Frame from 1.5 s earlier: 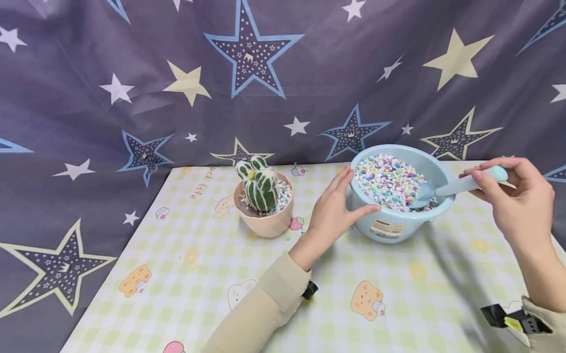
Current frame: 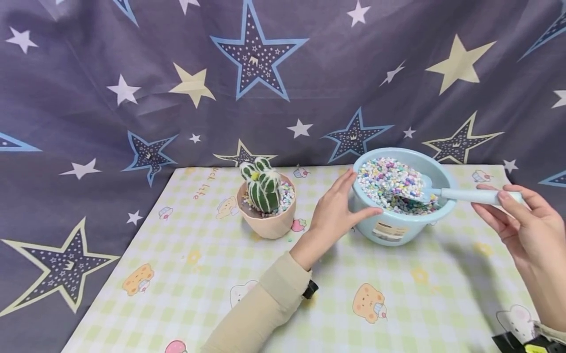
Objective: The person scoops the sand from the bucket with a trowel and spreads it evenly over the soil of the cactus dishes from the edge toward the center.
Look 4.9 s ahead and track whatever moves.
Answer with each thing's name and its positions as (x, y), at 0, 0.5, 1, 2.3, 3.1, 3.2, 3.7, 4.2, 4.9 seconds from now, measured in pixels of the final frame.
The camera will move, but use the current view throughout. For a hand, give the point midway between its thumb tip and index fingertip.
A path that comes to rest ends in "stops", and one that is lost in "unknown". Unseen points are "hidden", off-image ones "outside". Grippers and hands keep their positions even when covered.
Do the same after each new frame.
light blue trowel: (459, 194) (458, 191) (457, 189) (443, 183) (428, 177) (425, 176) (414, 173) (399, 170) (377, 170)
left hand: (359, 189) (356, 191) (350, 196) (304, 218) (269, 223) (264, 221) (240, 209) (234, 205) (236, 202)
right hand: (490, 191) (494, 187) (495, 183) (480, 177) (466, 168) (463, 167) (451, 164) (433, 159) (407, 157)

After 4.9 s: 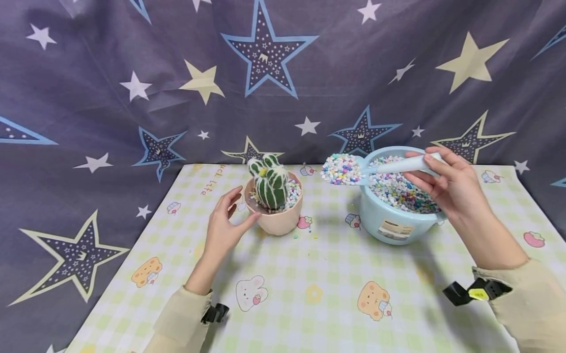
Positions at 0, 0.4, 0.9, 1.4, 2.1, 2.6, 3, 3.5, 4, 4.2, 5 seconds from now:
light blue trowel: (385, 168) (371, 169) (356, 170) (342, 171) (338, 172) (331, 169) (328, 166) (328, 166) (327, 167) (328, 168) (332, 173)
right hand: (415, 156) (402, 155) (382, 153) (365, 151) (354, 150) (346, 143) (339, 139) (339, 138) (338, 138) (339, 139) (347, 144)

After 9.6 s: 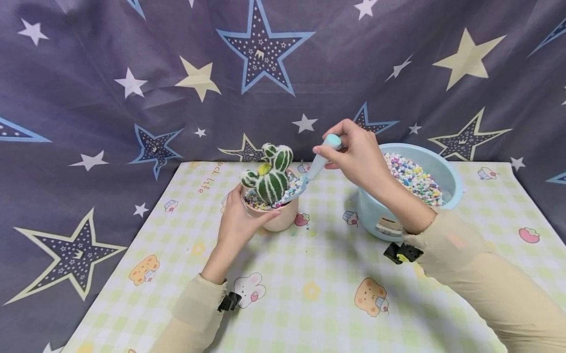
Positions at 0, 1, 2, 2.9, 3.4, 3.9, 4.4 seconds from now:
light blue trowel: (311, 174) (299, 173) (301, 165) (336, 145) (364, 138) (395, 135) (423, 134)
left hand: (252, 196) (251, 194) (250, 194) (233, 178) (238, 168) (253, 162) (269, 163)
right hand: (313, 146) (287, 139) (295, 129) (348, 116) (387, 108) (426, 108) (459, 110)

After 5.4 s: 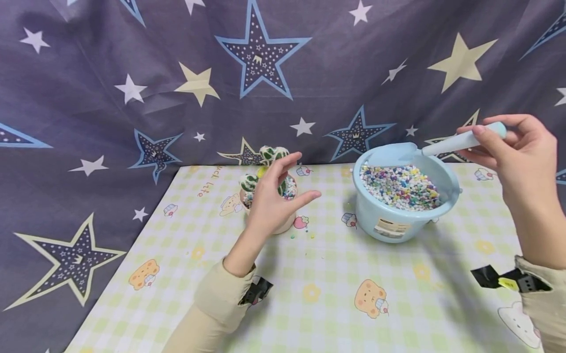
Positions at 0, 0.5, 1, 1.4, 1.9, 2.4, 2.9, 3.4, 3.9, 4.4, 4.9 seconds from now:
light blue trowel: (436, 148) (446, 154) (458, 155) (470, 155) (470, 154) (466, 152) (454, 155) (433, 167) (438, 173) (448, 174) (448, 168)
left hand: (302, 173) (316, 179) (327, 183) (335, 185) (352, 188) (358, 188) stops
right hand: (469, 128) (481, 133) (494, 132) (504, 125) (495, 117) (478, 117) (463, 123) (445, 143) (454, 153) (479, 156) (485, 152)

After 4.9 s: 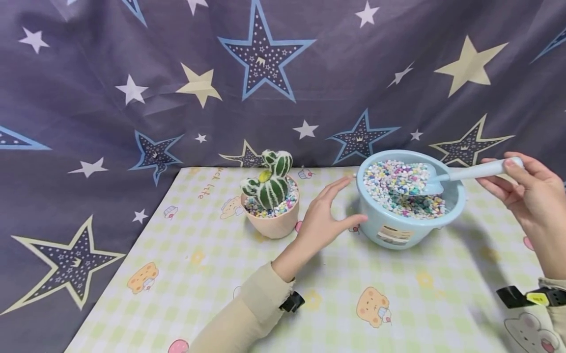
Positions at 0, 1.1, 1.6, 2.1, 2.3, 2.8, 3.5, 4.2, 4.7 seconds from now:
light blue trowel: (455, 174) (452, 174) (443, 172) (436, 170) (432, 169) (417, 167) (395, 170) (370, 171) (353, 174)
left hand: (350, 196) (313, 210) (298, 215) (287, 217) (280, 217) (256, 212) (236, 198) (249, 199) (250, 201)
right hand: (494, 158) (492, 155) (485, 156) (474, 156) (470, 154) (454, 153) (428, 152) (402, 152) (381, 155)

